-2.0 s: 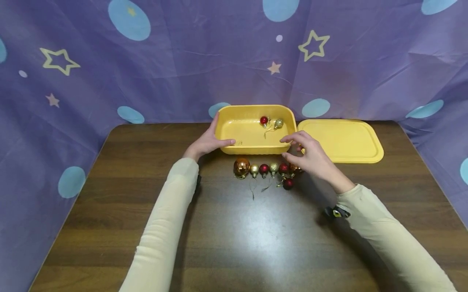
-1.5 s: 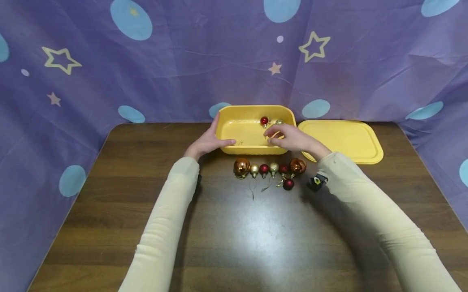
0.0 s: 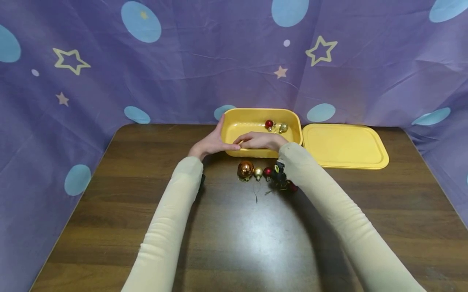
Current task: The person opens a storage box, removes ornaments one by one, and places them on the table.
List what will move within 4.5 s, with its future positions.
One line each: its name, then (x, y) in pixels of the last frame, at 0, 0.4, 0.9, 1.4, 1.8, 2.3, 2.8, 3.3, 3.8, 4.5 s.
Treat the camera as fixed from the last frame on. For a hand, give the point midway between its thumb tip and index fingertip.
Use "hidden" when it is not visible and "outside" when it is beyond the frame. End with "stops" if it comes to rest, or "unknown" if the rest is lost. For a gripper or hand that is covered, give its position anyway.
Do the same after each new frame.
small shiny red ball ornament: hidden hidden (237, 139) (247, 136) (260, 143) (269, 159) (277, 174) (281, 178) (281, 186) (280, 187)
right hand: (230, 146) (225, 146) (231, 139) (241, 136) (253, 143) (263, 159) (273, 174) (276, 179) (276, 186) (282, 176)

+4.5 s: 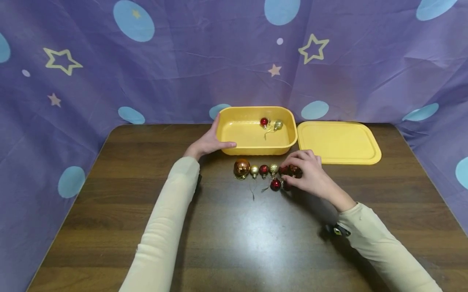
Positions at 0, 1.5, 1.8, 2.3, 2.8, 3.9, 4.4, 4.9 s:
small textured gold ball ornament: (279, 124) (279, 124) (279, 124) (279, 124) hidden (265, 128) (267, 128) (271, 131)
right hand: (277, 173) (275, 123) (274, 120) (270, 116) (263, 122) (261, 128) (263, 128) (266, 130)

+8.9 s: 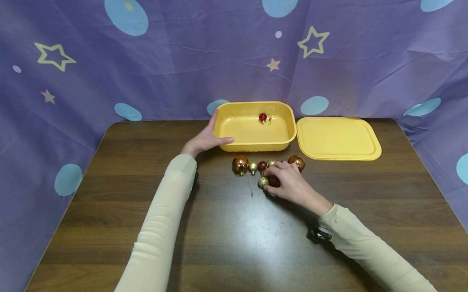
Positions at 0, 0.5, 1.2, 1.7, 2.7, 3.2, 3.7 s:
small shiny red ball ornament: (263, 117) (263, 117) (263, 117) (263, 117) (262, 120) (261, 126) (261, 126)
right hand: (260, 182) (263, 173) (267, 138) (262, 125) (255, 119) (257, 125) (256, 126)

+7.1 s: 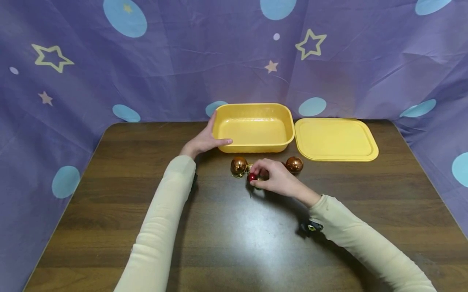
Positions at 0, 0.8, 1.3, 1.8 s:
right hand: (246, 179) (245, 182) (253, 176) (280, 166)

